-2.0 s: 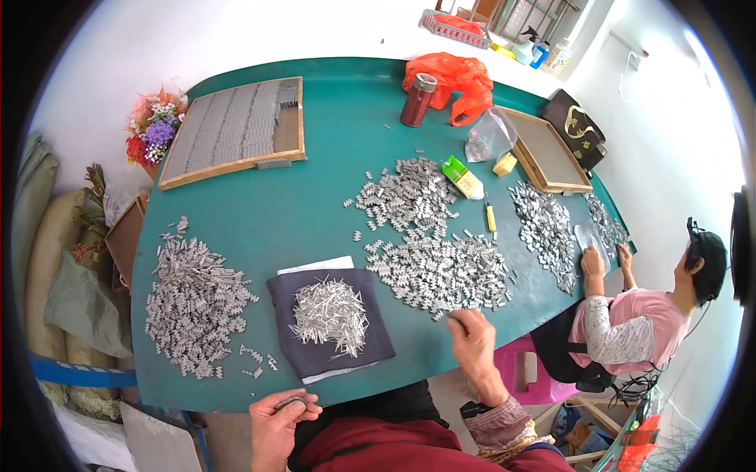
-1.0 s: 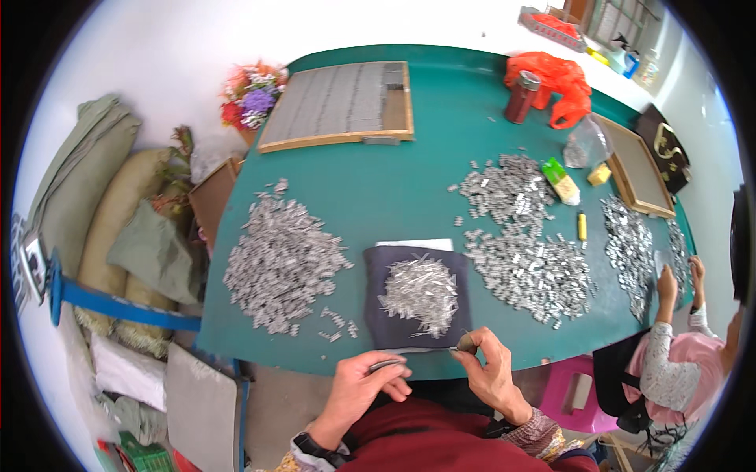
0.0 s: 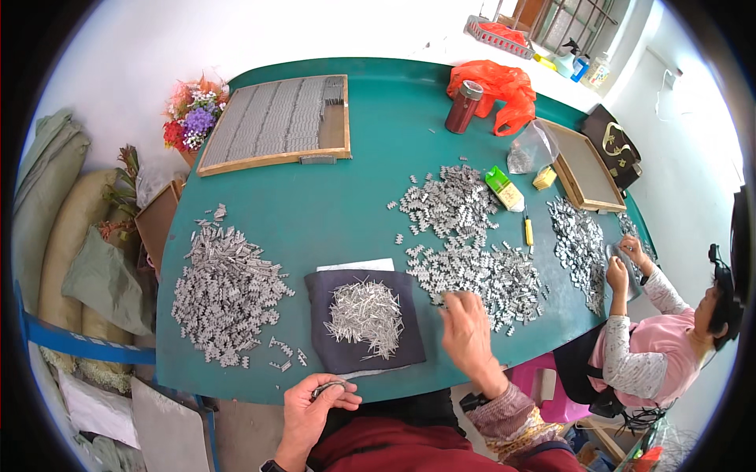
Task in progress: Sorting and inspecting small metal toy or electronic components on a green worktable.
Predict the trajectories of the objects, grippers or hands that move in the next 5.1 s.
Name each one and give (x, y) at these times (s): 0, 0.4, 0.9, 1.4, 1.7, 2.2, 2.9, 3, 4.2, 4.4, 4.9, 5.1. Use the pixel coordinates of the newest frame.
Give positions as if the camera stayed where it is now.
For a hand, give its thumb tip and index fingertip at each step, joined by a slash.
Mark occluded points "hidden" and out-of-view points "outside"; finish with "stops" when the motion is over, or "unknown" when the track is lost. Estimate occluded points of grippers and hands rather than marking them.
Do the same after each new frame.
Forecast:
metal link band: (328, 385) (329, 381) (354, 374) (359, 377) stops
small metal link: hidden (448, 322) (419, 350) (377, 373) (376, 371) (378, 373) hidden hidden hidden hidden hidden hidden
small metal link: hidden (439, 325) (439, 325) (439, 325) (439, 325) (439, 325) (451, 321) (449, 321) (390, 369) (375, 380) stops
left hand: (339, 386)/(345, 379) (340, 381)/(346, 377) (363, 375)/(369, 371) (371, 376)/(376, 373) (370, 376)/(374, 372) (371, 376)/(375, 373) (367, 381)/(370, 375) (369, 381)/(371, 375) (378, 381)/(382, 377) (376, 383)/(379, 377) stops
right hand: (443, 316)/(441, 305) (454, 333)/(454, 327) (420, 356)/(428, 349) (386, 376)/(388, 371) (386, 376)/(387, 371) (389, 376)/(391, 371) (452, 328)/(459, 324) (451, 328)/(459, 323) (396, 380)/(400, 375) (392, 381)/(394, 373) stops

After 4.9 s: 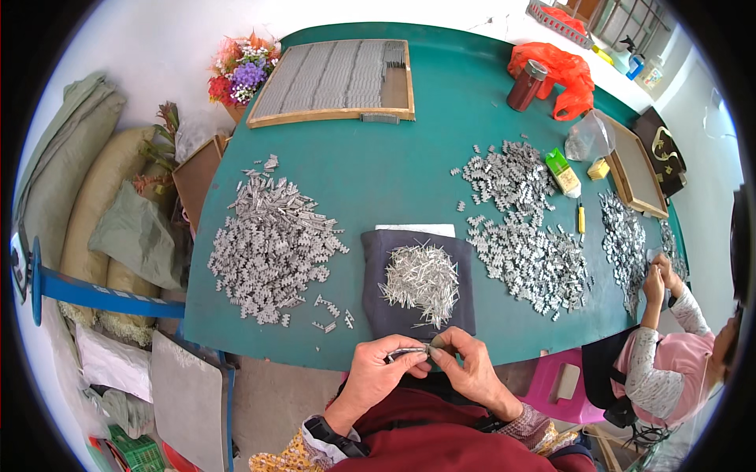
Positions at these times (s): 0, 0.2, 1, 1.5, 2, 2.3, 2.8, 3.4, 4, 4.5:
metal link band: (406, 350) (406, 349) hidden hidden hidden (405, 338) (401, 333) (408, 331) hidden hidden
left hand: (422, 354)/(425, 349) (421, 353)/(424, 349) (413, 352)/(420, 351) (410, 341)/(412, 338) (410, 338)/(415, 338) (422, 340)/(426, 339) (414, 339)/(416, 341) (417, 338)/(418, 338) (388, 347)/(392, 347) (393, 346)/(395, 346)
right hand: (435, 353)/(437, 348) (439, 353)/(442, 349) (424, 358)/(426, 351) (423, 352)/(425, 344) (429, 350)/(428, 343) (436, 348)/(433, 342) (429, 338)/(424, 329) (431, 334)/(426, 327) (398, 353)/(399, 344) (402, 352)/(405, 346)

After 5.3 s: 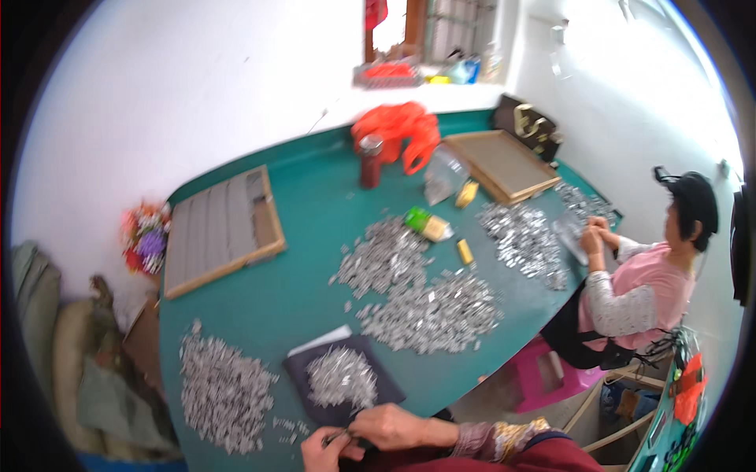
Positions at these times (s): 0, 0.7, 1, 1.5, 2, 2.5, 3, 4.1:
metal link band: (335, 437) (335, 441) (335, 441) (338, 440) (341, 440) (347, 436) (349, 437) (357, 442)
thin metal pin: hidden hidden hidden hidden (362, 403) (354, 425) (355, 429) hidden
left hand: (345, 434)/(350, 433) (345, 439)/(347, 438) (345, 439)/(347, 438) (347, 439)/(350, 437) (350, 438)/(353, 436) (358, 436)/(360, 433) (361, 436)/(362, 433) (369, 444)/(373, 437)
right hand: (363, 434)/(359, 431) (369, 412)/(361, 410) (365, 412)/(359, 410) (370, 408)/(362, 407) (369, 401)/(360, 398) (364, 420)/(353, 417) (365, 425)/(352, 421) (372, 431)/(356, 427)

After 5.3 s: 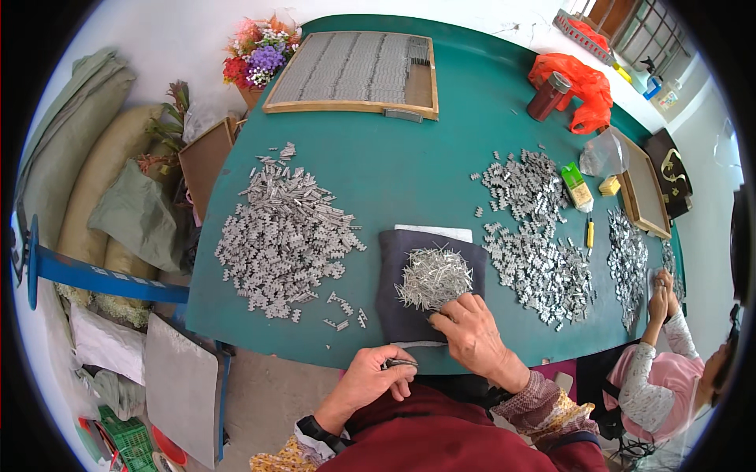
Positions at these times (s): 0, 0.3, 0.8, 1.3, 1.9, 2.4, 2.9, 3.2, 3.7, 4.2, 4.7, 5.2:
metal link band: (400, 362) (400, 361) (403, 357) (391, 335) (364, 277) (237, 241) (321, 285) (366, 325) (382, 342) (399, 342) (404, 344) (406, 350)
thin metal pin: hidden hidden hidden hidden hidden hidden hidden hidden hidden (433, 317) (423, 339) (417, 343)
left hand: (413, 367)/(415, 366) (413, 366)/(415, 365) (416, 363)/(417, 362) (404, 341)/(405, 339) (377, 285)/(378, 284) (249, 246)/(246, 233) (331, 291)/(333, 284) (379, 328)/(380, 324) (394, 344)/(396, 342) (410, 346)/(412, 344) (415, 350)/(416, 347) (417, 354)/(417, 350)
right hand: (449, 328)/(436, 318) (446, 326)/(444, 322) (440, 322)/(445, 320) (445, 308)/(447, 298) (450, 304)/(443, 293) (423, 345)/(410, 333) (447, 336)/(440, 325) (458, 322)/(452, 317) (439, 320)/(443, 314) (437, 319)/(436, 317) (432, 338)/(425, 326) (428, 342)/(419, 325)

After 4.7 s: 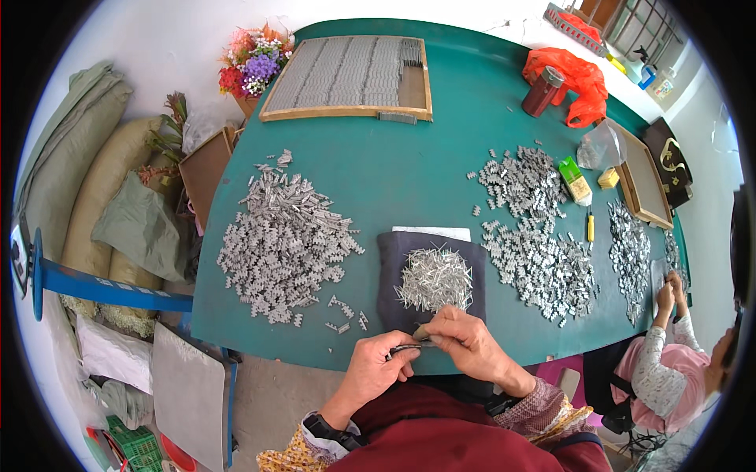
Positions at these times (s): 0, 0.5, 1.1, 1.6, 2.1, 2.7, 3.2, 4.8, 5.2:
metal link band: (405, 346) (408, 351) (406, 359) (404, 363) (402, 367) (411, 367) (408, 364) (410, 359) (414, 358)
left hand: (417, 352)/(417, 348) (419, 356)/(419, 351) (415, 362)/(418, 362) (412, 388)/(419, 386) (417, 376)/(417, 380) (423, 373)/(425, 374) (419, 370)/(421, 371) (422, 364)/(423, 364) (431, 361)/(431, 364)
right hand: (433, 339)/(425, 327) (429, 343)/(419, 326) (423, 363)/(409, 344) (420, 391)/(407, 376) (421, 383)/(415, 364) (455, 347)/(446, 335) (454, 330)/(450, 324) (444, 322)/(447, 319) (428, 348)/(425, 342)

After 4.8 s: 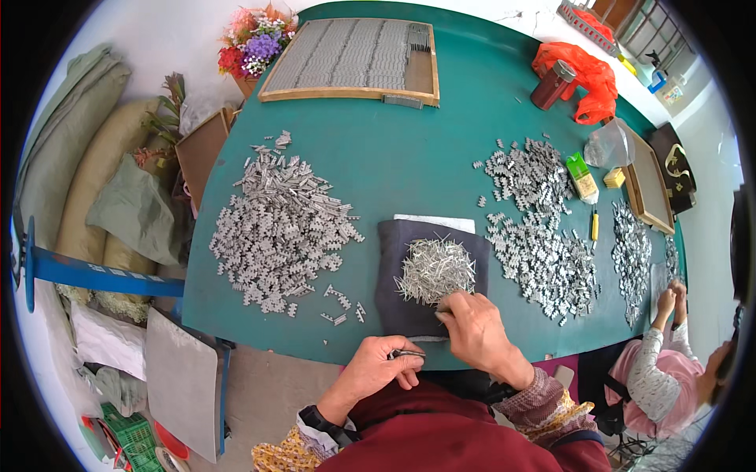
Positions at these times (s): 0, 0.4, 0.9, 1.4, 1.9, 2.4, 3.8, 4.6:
metal link band: (408, 353) (412, 351) (412, 350) (410, 351) (418, 349) (416, 353) (409, 350) (424, 349)
left hand: (420, 358)/(420, 358) (429, 356)/(429, 358) (430, 354)/(429, 353) (428, 353)/(428, 354) (429, 356)/(425, 335) (428, 363)/(429, 328) (429, 358)/(432, 348) (437, 357)/(440, 352)
right hand: (445, 316)/(448, 313) (428, 342)/(424, 336) (428, 341)/(425, 335) (425, 344)/(424, 339) (439, 354)/(430, 340) (443, 363)/(427, 344) (471, 354)/(469, 336) (547, 333)/(551, 326)

